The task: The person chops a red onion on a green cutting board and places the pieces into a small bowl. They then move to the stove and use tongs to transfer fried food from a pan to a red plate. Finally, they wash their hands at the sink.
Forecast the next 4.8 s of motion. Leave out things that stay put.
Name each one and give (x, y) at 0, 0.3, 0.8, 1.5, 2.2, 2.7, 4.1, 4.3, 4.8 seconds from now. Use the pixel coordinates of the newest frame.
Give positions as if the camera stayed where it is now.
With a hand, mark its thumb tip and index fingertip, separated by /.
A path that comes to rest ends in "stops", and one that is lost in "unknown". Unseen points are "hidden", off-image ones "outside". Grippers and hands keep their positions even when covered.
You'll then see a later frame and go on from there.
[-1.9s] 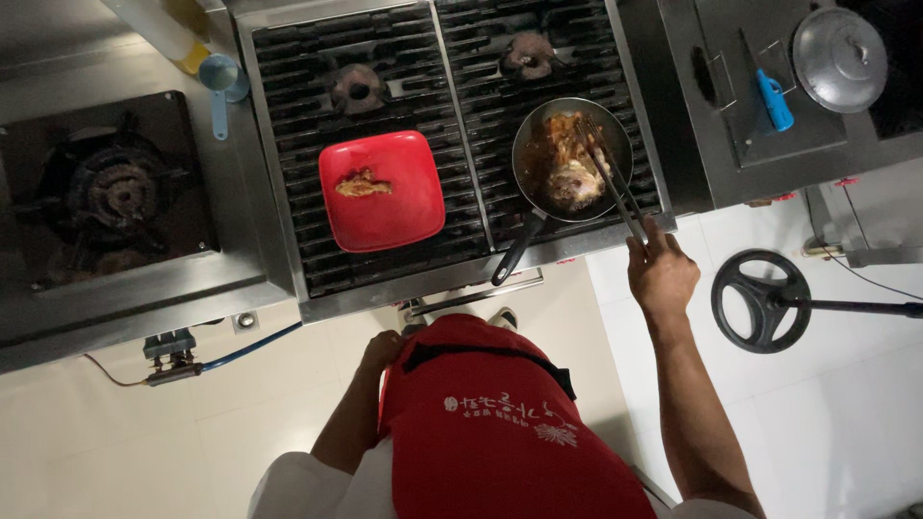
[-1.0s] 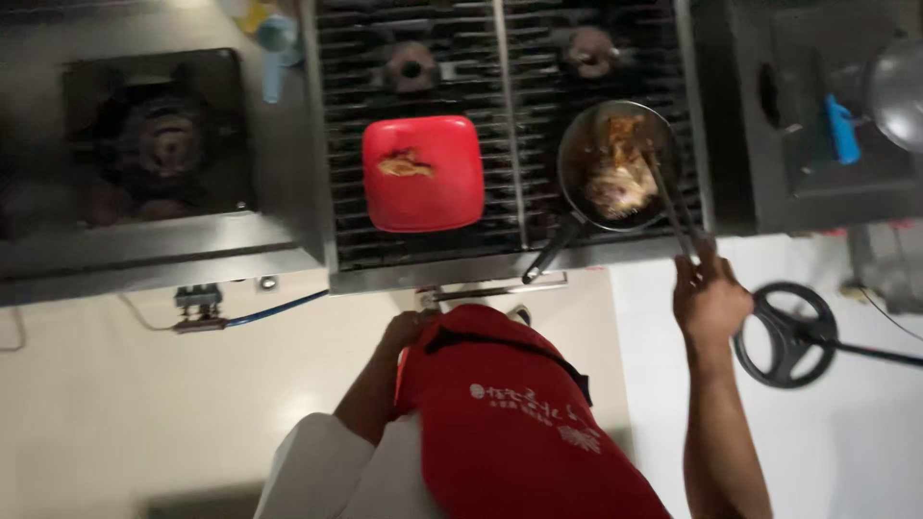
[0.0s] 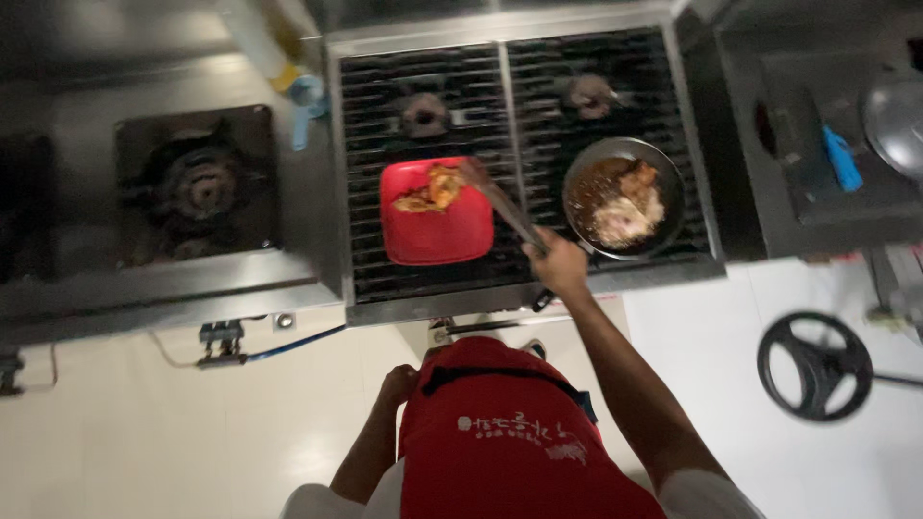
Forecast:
metal tongs: (503, 206) (535, 201) (638, 230) (656, 229) (655, 237) (645, 234) (488, 248) (492, 255) (638, 249)
brown fried chicken piece: (637, 179) (637, 179) (637, 179) (654, 183) (642, 192) (631, 187) (463, 208) stops
left hand: (423, 369)/(418, 376) (434, 359)/(427, 363) (444, 354)/(434, 355) (444, 357)/(430, 363) (451, 354)/(438, 357) (448, 354)/(429, 360) (422, 368)/(419, 371) (425, 364)/(422, 366) (436, 357)/(429, 360)
right hand: (523, 246)/(532, 224) (550, 254)/(564, 232) (627, 269)/(663, 258) (645, 271)/(656, 267) (656, 286)/(651, 283) (648, 291)/(649, 282) (512, 297)/(529, 263) (516, 303)/(526, 278) (642, 300)/(662, 282)

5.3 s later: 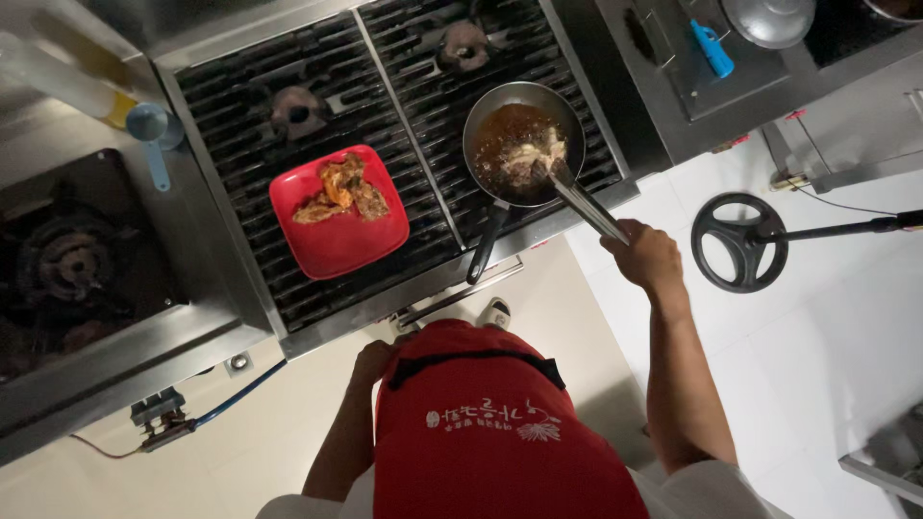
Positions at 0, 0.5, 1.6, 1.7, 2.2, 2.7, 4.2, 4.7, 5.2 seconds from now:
metal tongs: (584, 206) (568, 196) (577, 181) (578, 179) (552, 187) (445, 191) (270, 293) (262, 310) (262, 310)
left hand: (405, 347)/(398, 348) (402, 352)/(392, 361) (404, 352)/(395, 358) (402, 347)/(394, 356) (396, 358)/(392, 359) (368, 376)/(365, 380) (340, 503)/(349, 503) outside outside
right hand: (603, 237)/(617, 221) (590, 229)/(596, 227) (586, 222)/(600, 206) (583, 221)/(596, 201) (563, 238)/(575, 220) (467, 261)/(478, 225) (292, 327)/(302, 289) (325, 253)/(317, 253) (318, 277)/(292, 274)

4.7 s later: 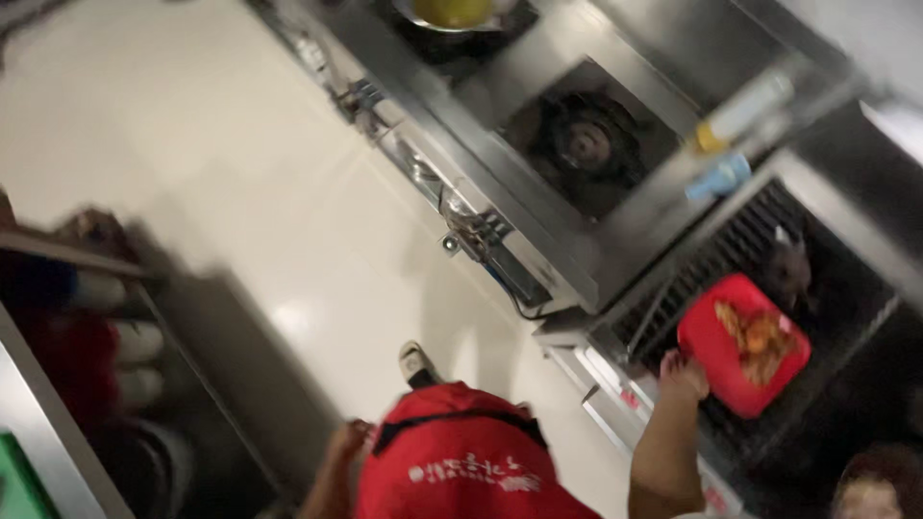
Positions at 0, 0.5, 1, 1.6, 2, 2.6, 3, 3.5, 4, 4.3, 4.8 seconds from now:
left hand: (377, 418)/(368, 426) (334, 359)/(329, 362) (378, 386)/(372, 392) (370, 384)/(361, 385) (260, 367)/(258, 366) (178, 267)/(186, 271) outside/(23, 130) outside outside outside outside
right hand: (712, 345)/(695, 333) (707, 352)/(688, 324) (660, 345)/(650, 336) (460, 336)/(468, 344) (323, 258)/(329, 265) (231, 178)/(235, 190) (83, 68)/(97, 83) outside outside outside outside

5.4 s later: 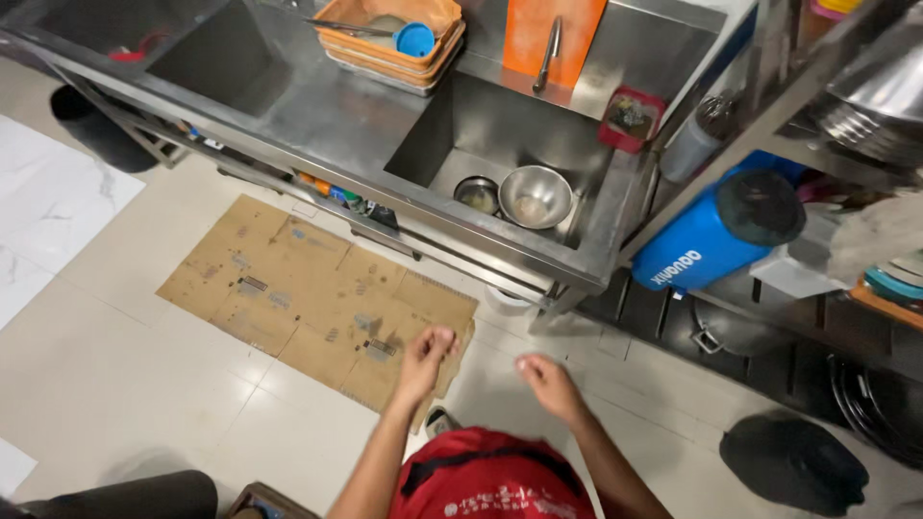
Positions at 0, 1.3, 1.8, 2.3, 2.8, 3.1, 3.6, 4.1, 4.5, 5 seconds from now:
metal faucet handle: hidden (538, 59) (538, 59) (538, 59) (538, 59) (538, 59) (539, 73) stops
left hand: (446, 334)/(453, 342) (501, 109)/(502, 116) (564, 83)/(564, 90) (556, 84)/(550, 88) (548, 88)/(559, 98) (557, 97)/(556, 103) (529, 66)/(532, 84) (546, 110)/(547, 114) (511, 129)/(506, 131) (456, 146)/(450, 143)
right hand: (522, 365)/(518, 364) (546, 69)/(540, 73) (555, 99)/(549, 114) (548, 72)/(546, 80) (540, 75)/(545, 75) (552, 75)/(551, 87) (544, 84)/(539, 89) (555, 148)/(552, 158) (525, 145)/(520, 147) (489, 121)/(486, 125)

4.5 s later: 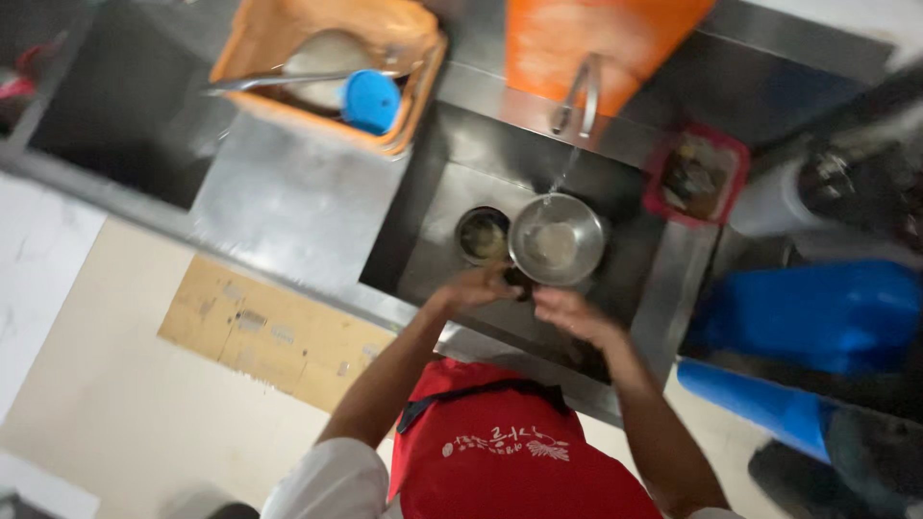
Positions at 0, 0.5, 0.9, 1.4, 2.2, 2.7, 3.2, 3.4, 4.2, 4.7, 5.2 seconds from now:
left hand: (520, 283)/(513, 263) (443, 330)/(435, 307) (345, 349)/(336, 333) (221, 401)/(205, 371) (102, 374)/(126, 366) (57, 328)/(79, 332) outside outside outside outside outside
right hand: (540, 306)/(534, 287) (487, 266)/(484, 262) (405, 346)/(411, 311) (237, 365)/(248, 329) (114, 337)/(129, 325) (44, 317)/(70, 320) outside outside outside outside outside

